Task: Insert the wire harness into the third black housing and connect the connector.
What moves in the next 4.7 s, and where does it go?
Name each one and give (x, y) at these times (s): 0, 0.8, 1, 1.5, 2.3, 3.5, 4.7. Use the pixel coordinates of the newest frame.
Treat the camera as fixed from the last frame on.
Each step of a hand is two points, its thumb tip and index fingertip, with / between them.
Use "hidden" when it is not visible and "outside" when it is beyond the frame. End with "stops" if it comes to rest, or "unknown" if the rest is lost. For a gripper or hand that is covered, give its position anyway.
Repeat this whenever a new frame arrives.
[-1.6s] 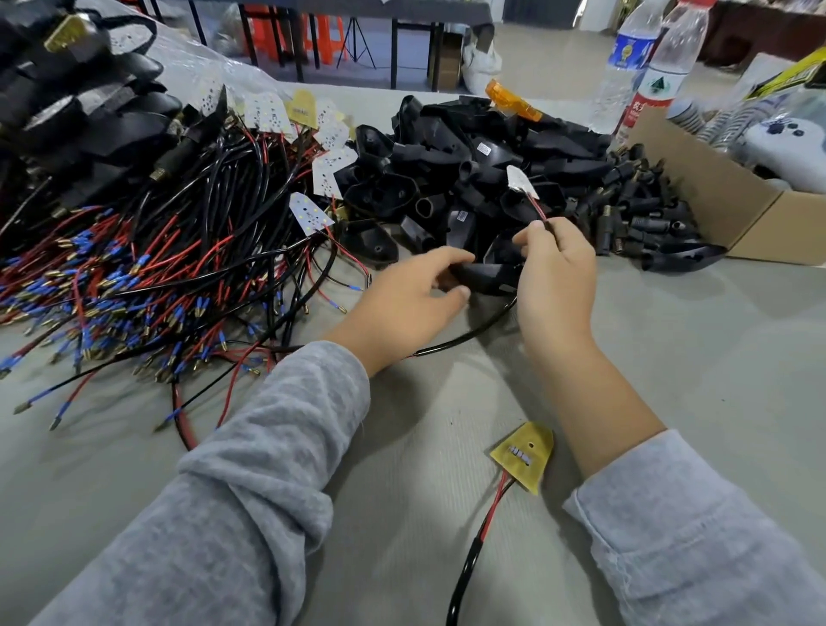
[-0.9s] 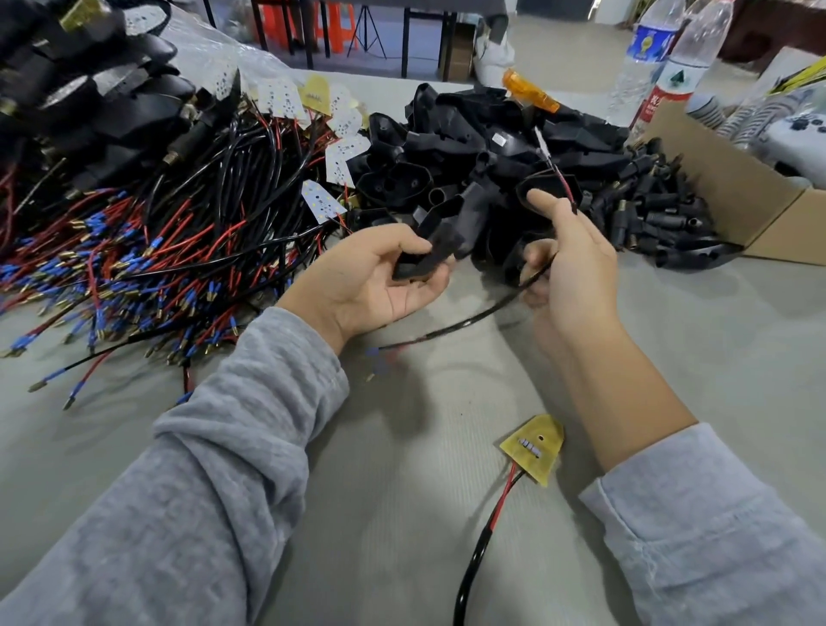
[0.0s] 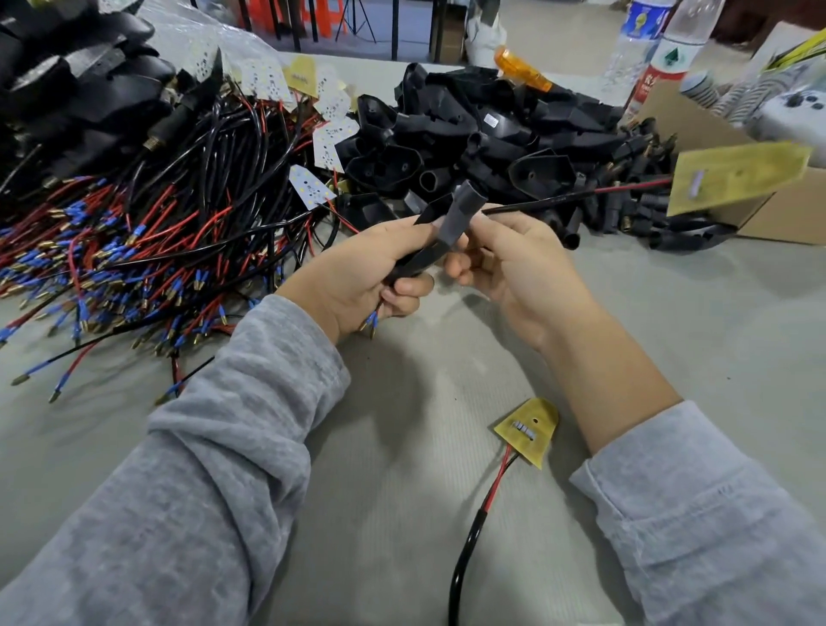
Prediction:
black plastic lamp housing: (445, 226) (455, 218) (452, 216) (402, 206) (439, 207) (472, 181) (473, 177)
wire harness with LED board: (516, 207) (520, 202) (520, 201) (527, 186) (551, 178) (563, 177) (556, 173)
left hand: (443, 233)/(461, 247) (444, 209)/(459, 232) (440, 203)/(463, 216) (397, 219)/(384, 197) (411, 194)/(438, 202) (432, 229)/(440, 194) (458, 248)/(464, 212)
right hand: (468, 218)/(446, 236) (472, 214)/(462, 231) (469, 213)/(468, 234) (486, 192)/(483, 204) (484, 205)/(483, 193) (493, 206)/(497, 199) (463, 211)/(450, 221)

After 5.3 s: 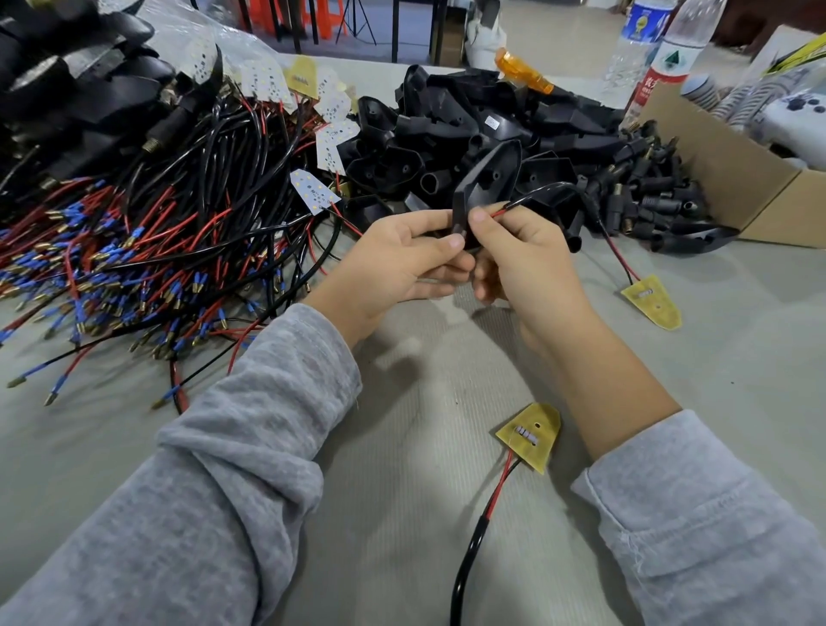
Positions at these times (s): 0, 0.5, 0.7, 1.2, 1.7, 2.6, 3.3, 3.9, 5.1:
black plastic lamp housing: (487, 183) (514, 190) (513, 190) (500, 199) (508, 187) (474, 207) (494, 236) (443, 171) (456, 196)
wire harness with LED board: (555, 186) (575, 185) (577, 186) (569, 182) (545, 206) (506, 205) (459, 278) (426, 216) (413, 273)
left hand: (462, 236)/(478, 219) (451, 258)/(472, 230) (447, 266)/(471, 263) (462, 255)/(468, 269) (442, 271)/(492, 250) (458, 207)/(452, 238) (491, 246)/(493, 269) (423, 201)/(428, 218) (448, 229)/(446, 238)
right hand: (471, 210)/(459, 232) (552, 182)/(511, 192) (542, 186)/(514, 206) (518, 189)/(509, 223) (530, 195)/(549, 198) (493, 219)/(505, 180) (523, 214)/(507, 199) (485, 228)/(464, 236) (479, 210)/(480, 227)

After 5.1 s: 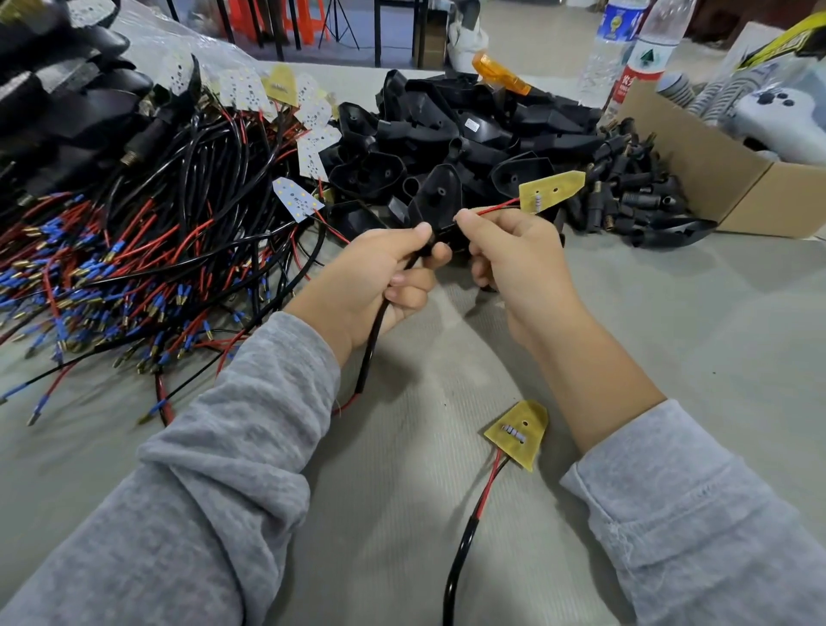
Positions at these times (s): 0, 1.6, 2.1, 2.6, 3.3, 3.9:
black plastic lamp housing: (438, 200) (487, 256) (525, 214) (524, 218) (481, 224) (454, 228)
wire harness with LED board: (398, 278) (396, 331) (438, 284) (492, 334) (466, 359) (417, 375)
left hand: (430, 232)/(429, 242) (450, 218)/(475, 265) (462, 247)/(493, 271) (464, 320)/(499, 328) (444, 271)/(478, 288) (463, 277)/(476, 251)
right hand: (461, 213)/(462, 230) (502, 192)/(504, 200) (565, 205)/(558, 209) (533, 215)/(532, 218) (501, 198)/(495, 200) (459, 218)/(458, 226)

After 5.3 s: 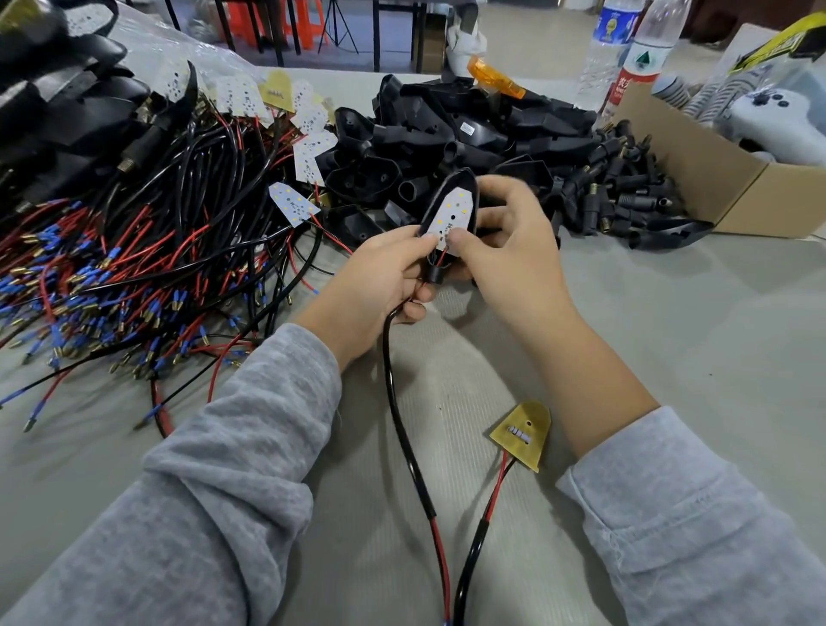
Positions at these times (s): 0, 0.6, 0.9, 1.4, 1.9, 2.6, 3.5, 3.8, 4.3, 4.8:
black plastic lamp housing: (448, 217) (446, 222) (429, 206) (294, 149) (436, 186) (439, 212) (441, 220) (434, 222) (390, 198) (322, 171)
wire harness with LED board: (391, 387) (394, 385) (392, 381) (393, 343) (389, 387) (388, 391) (413, 388) (412, 391) (404, 384) (403, 347)
left hand: (435, 241)/(447, 249) (437, 252)/(438, 254) (430, 235)/(429, 250) (339, 180)/(355, 188) (439, 233)/(428, 258) (431, 247)/(438, 271) (430, 258)/(446, 241) (420, 250)/(436, 236) (391, 197)/(411, 208) (320, 174)/(333, 172)
right hand: (450, 232)/(466, 184) (454, 225)/(451, 207) (454, 215)/(466, 166) (379, 332)/(381, 281) (451, 208)/(453, 213) (454, 215)/(448, 220) (447, 226)/(447, 231) (444, 227)/(451, 189) (434, 220)/(451, 190) (396, 339)/(361, 262)

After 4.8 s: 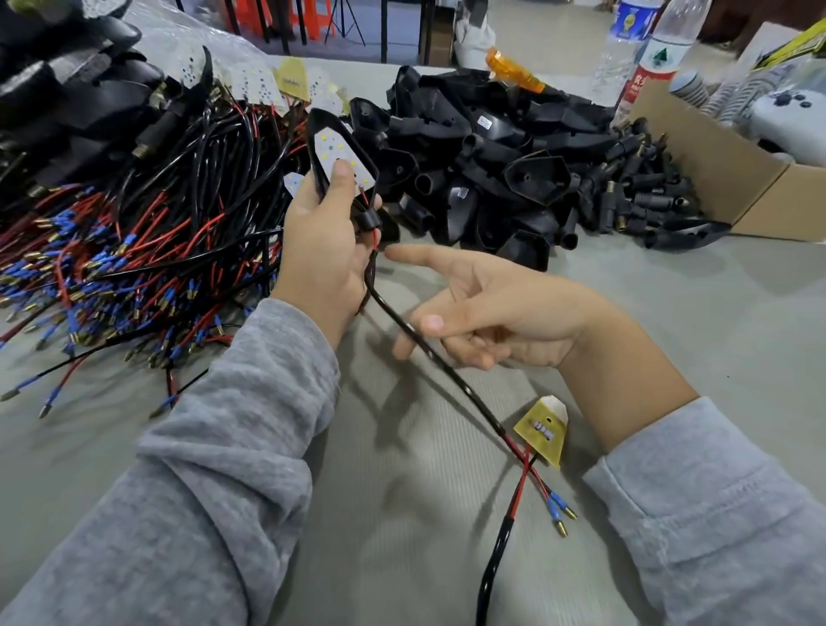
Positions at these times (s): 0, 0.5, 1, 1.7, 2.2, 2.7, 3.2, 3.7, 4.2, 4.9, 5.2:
black plastic lamp housing: (341, 161) (342, 180) (410, 225) (472, 287) (472, 312) (475, 311) (465, 318) (405, 368) stops
wire harness with LED board: (419, 342) (498, 150) (556, 209) (569, 310) (571, 306) (577, 307) (580, 299) (526, 298) (523, 299) (539, 327) (535, 331)
wire harness with LED board: (503, 533) (654, 439) (543, 498) stops
black cylindrical connector: hidden hidden hidden hidden hidden hidden (616, 202) (450, 213) (434, 214) (408, 218) (398, 225)
left hand: (338, 164)/(352, 162) (349, 184)/(341, 175) (409, 230)/(391, 215) (454, 291)/(476, 272) (460, 317)/(490, 290) (475, 320)/(495, 297) (473, 310)/(473, 303) (441, 225)/(455, 229) (437, 215)/(445, 213) (417, 204)/(412, 213) (414, 238)/(435, 225)
right hand: (415, 333)/(379, 254) (515, 188)/(511, 131) (617, 190)/(583, 189) (589, 228)/(581, 206) (580, 227)/(572, 216) (605, 243)/(599, 234) (630, 202)/(601, 194) (495, 208)/(473, 218) (510, 184)/(482, 208) (498, 208)/(476, 202) (484, 210)/(460, 202)

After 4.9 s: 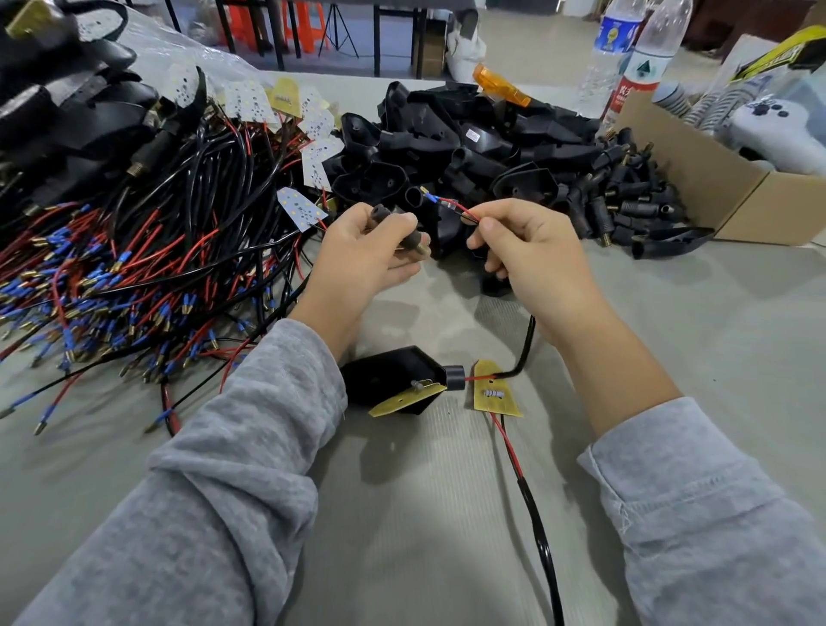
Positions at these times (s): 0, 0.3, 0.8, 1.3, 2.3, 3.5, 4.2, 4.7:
black cylindrical connector: (399, 231) (390, 238) (372, 226) (373, 226) (392, 232) (395, 226) (410, 238) (443, 240)
left hand: (407, 218)/(402, 226) (405, 250)/(426, 237) (413, 212)/(419, 219) (416, 215)/(423, 215) (434, 226)/(438, 234) (417, 241)/(413, 210) (431, 254)/(430, 224) (436, 253)/(419, 202)
right hand: (486, 220)/(465, 215) (472, 223)/(450, 215) (453, 229)/(451, 241) (451, 232)/(443, 247) (466, 217)/(461, 231) (478, 222)/(472, 233) (478, 226)/(471, 239) (478, 215)/(459, 228)

